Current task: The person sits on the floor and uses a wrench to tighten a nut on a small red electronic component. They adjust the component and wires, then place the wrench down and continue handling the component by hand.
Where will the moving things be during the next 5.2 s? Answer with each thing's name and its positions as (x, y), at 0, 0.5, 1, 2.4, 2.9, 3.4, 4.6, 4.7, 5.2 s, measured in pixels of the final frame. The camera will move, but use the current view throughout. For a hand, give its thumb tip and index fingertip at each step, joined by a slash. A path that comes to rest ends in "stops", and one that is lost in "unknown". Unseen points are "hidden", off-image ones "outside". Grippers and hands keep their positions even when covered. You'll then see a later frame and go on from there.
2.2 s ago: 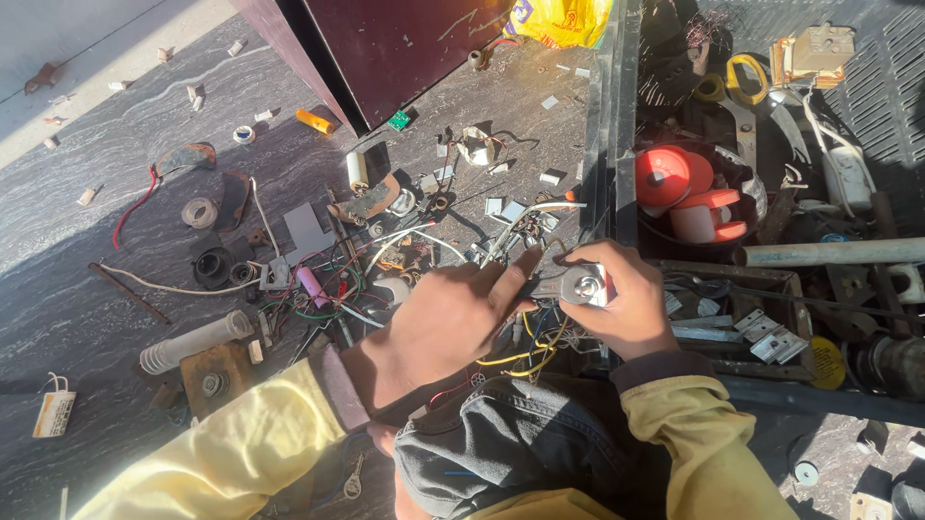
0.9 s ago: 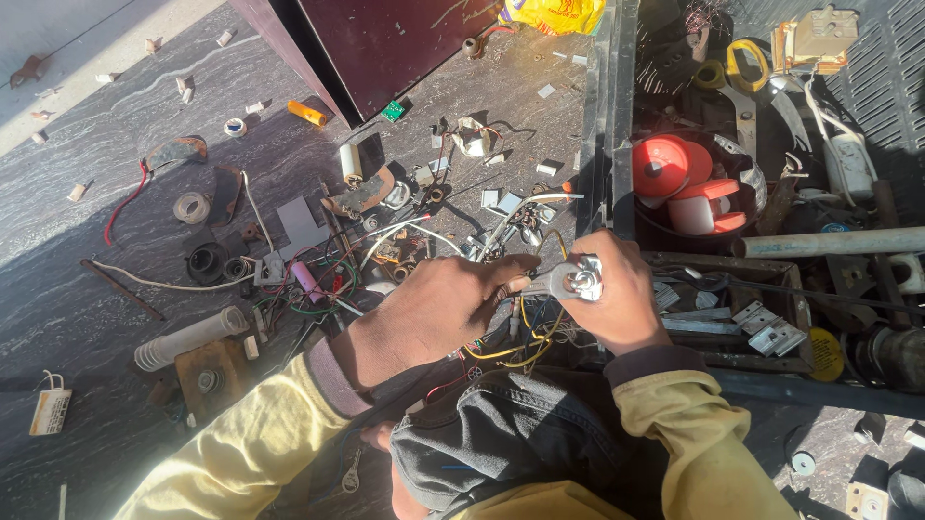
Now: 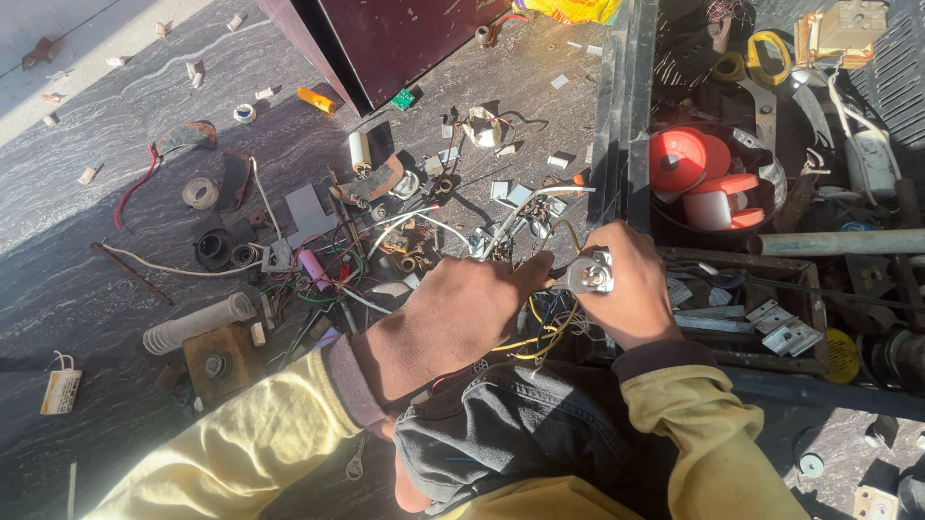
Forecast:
silver open-ended wrench: (494, 299) (499, 311) (498, 313) (508, 238) (517, 231) (516, 236) (504, 250) stops
small red toggle switch: (597, 273) (598, 273) (599, 273) (611, 285) (618, 283) (618, 286) (605, 288) (608, 286) (615, 280)
left hand: (511, 303)/(543, 252) (506, 308)/(541, 250) (521, 312)/(541, 283) (513, 258)/(549, 243) (522, 252)/(563, 229) (528, 263)/(570, 237) (525, 269)/(558, 247) stops
right hand: (578, 269)/(592, 248) (583, 270)/(594, 243) (585, 268)/(598, 244) (587, 292)/(586, 255) (591, 296)/(591, 265) (591, 301)/(594, 265) (585, 301)/(581, 275) (590, 300)/(586, 273) (599, 294)/(578, 226)

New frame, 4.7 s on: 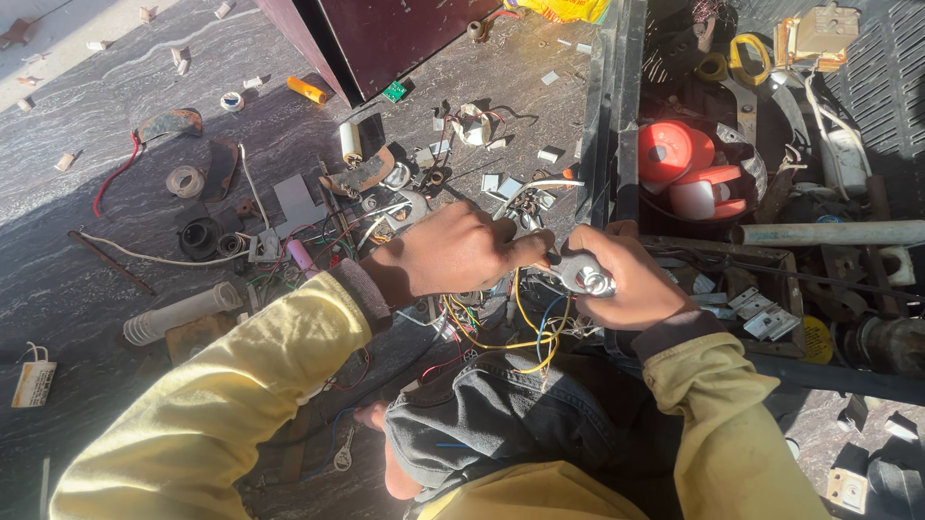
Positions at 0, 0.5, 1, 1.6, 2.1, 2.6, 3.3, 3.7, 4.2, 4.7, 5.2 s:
silver open-ended wrench: (496, 241) (499, 241) (500, 249) (498, 257) (502, 265) (506, 266) (508, 275) (506, 274) (508, 256) stops
small red toggle switch: (596, 279) (603, 272) (607, 275) (609, 278) (616, 280) (618, 283) (620, 280) (616, 281) (619, 283) (618, 288) (627, 286)
left hand: (521, 260)/(546, 237) (513, 261)/(546, 239) (524, 271)/(556, 242) (527, 275)/(553, 250) (533, 284)/(559, 251) (522, 281)/(555, 242) (533, 298)/(542, 256) (568, 301)/(536, 261) (566, 292)/(540, 251) (568, 295)/(537, 253) (577, 294)/(548, 250)
right hand: (577, 293)/(574, 266) (586, 286)/(566, 220) (644, 202)/(571, 230) (631, 202)/(582, 249) (633, 206)/(587, 251) (627, 211)/(585, 256) (633, 208)/(589, 255) (634, 212)/(591, 260) (634, 219)/(587, 251) (630, 224)/(587, 252) (641, 219)/(597, 246)

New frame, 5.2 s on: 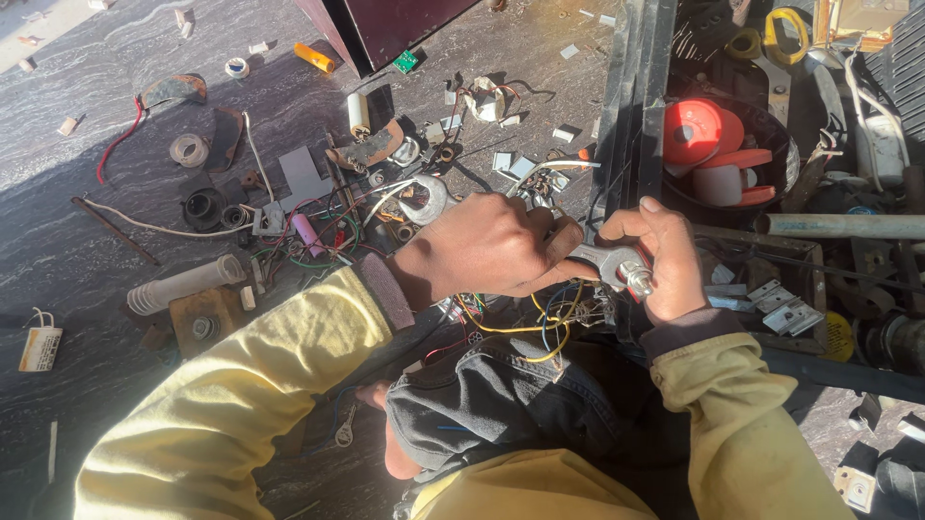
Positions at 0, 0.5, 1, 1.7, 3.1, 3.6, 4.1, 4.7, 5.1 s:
silver open-ended wrench: (523, 234) (528, 216) (532, 212) (530, 220) (531, 236) (525, 226) (519, 231) (528, 223) (536, 214)
left hand: (586, 279)/(559, 233) (589, 270)/(570, 219) (590, 272)/(570, 219) (593, 277)/(576, 221) (600, 283)/(574, 231) (591, 278)/(567, 224) (581, 283)/(555, 229) (593, 279)/(577, 225) (592, 268)/(557, 219)
right hand: (657, 204)/(608, 231) (656, 208)/(607, 235) (660, 208)/(608, 228) (671, 206)/(619, 229) (685, 203)/(631, 233) (668, 205)/(616, 231) (672, 189)/(587, 230) (627, 193)/(602, 220) (594, 225)/(611, 258)

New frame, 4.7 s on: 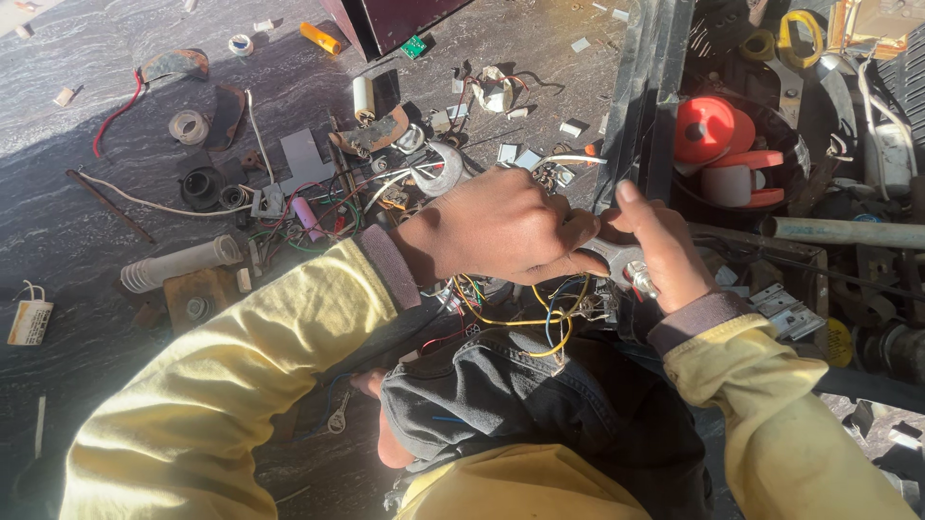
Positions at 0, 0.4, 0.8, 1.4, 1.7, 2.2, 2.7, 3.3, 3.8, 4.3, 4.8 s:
silver open-ended wrench: (530, 217) (539, 208) (550, 195) (556, 196) (554, 196) (558, 189) (551, 193) (551, 188) (558, 185) (557, 189) (568, 180)
long dark metal bolt: hidden hidden hidden hidden hidden hidden (323, 248) (315, 190) (411, 53) (461, 135) (423, 41)
left hand: (594, 276)/(580, 220) (593, 264)/(561, 213) (604, 257)/(602, 182) (470, 146)/(438, 63) (363, 259)/(327, 226) (367, 305)/(333, 263) (355, 239)/(309, 218) (352, 195)/(314, 151) (399, 99)/(345, 1) (457, 140)/(431, 43) (405, 74)/outside
right hand: (631, 191)/(604, 217) (596, 222)/(611, 255) (606, 223)/(626, 252) (611, 224)/(619, 258) (615, 231)/(610, 250) (616, 224)/(611, 243) (606, 227)/(601, 241) (606, 224)/(601, 241) (611, 221)/(604, 239) stops

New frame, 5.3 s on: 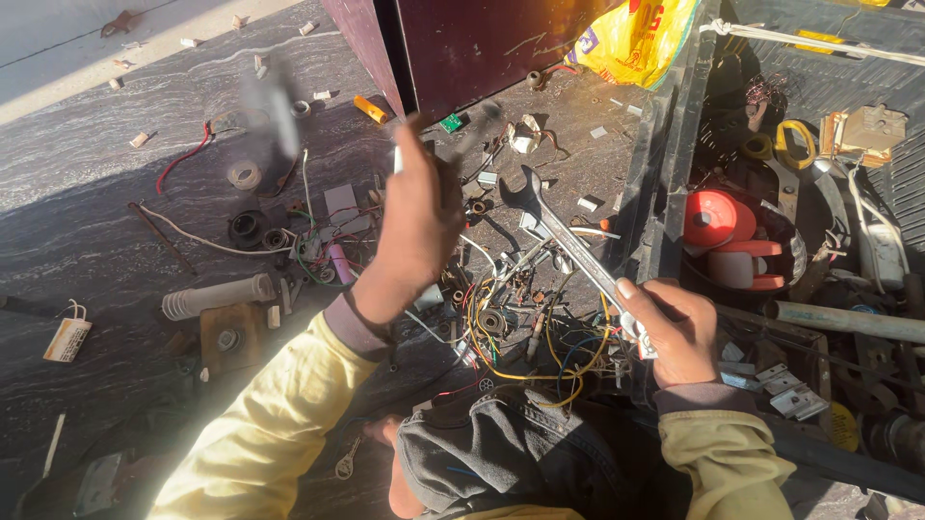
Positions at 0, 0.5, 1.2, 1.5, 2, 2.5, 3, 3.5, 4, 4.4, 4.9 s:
silver open-ended wrench: (575, 251) (575, 253) (584, 255) (575, 256) (581, 254) (583, 254) (580, 253) (576, 260) (585, 266) (583, 267) (570, 282)
small red toggle switch: (640, 337) (639, 338) (643, 337) (641, 339) (645, 336) (647, 336) (647, 336) (645, 339) (648, 342) (657, 341) (660, 333)
long dark metal bolt: (465, 136) (477, 123) (479, 190) (500, 168) (473, 165) (492, 161) (474, 134) (412, 270) hidden hidden hidden
left hand: (447, 165)/(425, 117) (452, 163)/(427, 113) (482, 201)/(460, 130) (467, 185)/(443, 112) (472, 162)/(449, 100) (458, 175)/(453, 108) (457, 150)/(436, 90) (412, 261)/(393, 223) (514, 246)/(591, 205) (548, 242)/(580, 218) (528, 268)/(562, 231)
right hand: (623, 291)/(616, 316) (624, 291)/(618, 316) (631, 287)/(623, 315) (628, 291)/(622, 316) (632, 289)/(623, 313) (635, 290)/(629, 317) (634, 287)/(625, 313) (633, 291)/(621, 316) (633, 292)/(633, 320) (667, 287)/(636, 302) (732, 272)/(642, 296)

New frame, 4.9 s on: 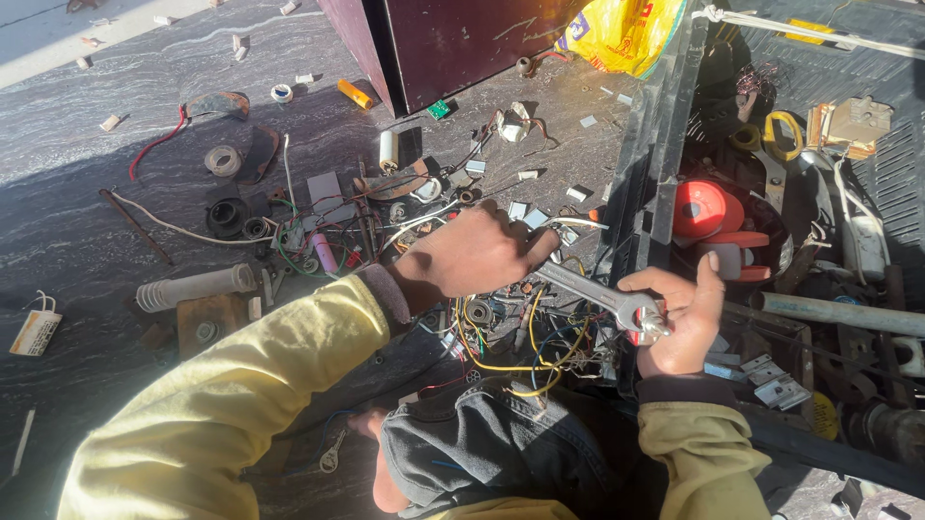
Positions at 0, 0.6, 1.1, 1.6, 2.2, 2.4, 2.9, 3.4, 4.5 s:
silver open-ended wrench: (558, 273) (564, 259) (538, 342) (547, 372) (527, 359) (528, 358) (550, 372) (480, 334) (398, 227)
small red toggle switch: (646, 324) (638, 333) (635, 320) (619, 298) (608, 280) (599, 282) (596, 291) (597, 280) (590, 281)
left hand: (516, 259)/(550, 221) (530, 231)/(558, 203) (477, 352)/(489, 320) (547, 396)/(513, 357) (543, 374)/(508, 336) (539, 384)/(506, 348) (556, 404)/(528, 362) (496, 367)/(471, 306) (569, 270)/(569, 218)
right hand: (718, 263)/(629, 287) (709, 268)/(604, 292) (724, 275)/(613, 293) (677, 265)/(621, 235) (588, 292)/(634, 223) (582, 296)/(618, 235) (590, 296)/(595, 260) (585, 293)/(609, 253) (587, 294)/(610, 246)

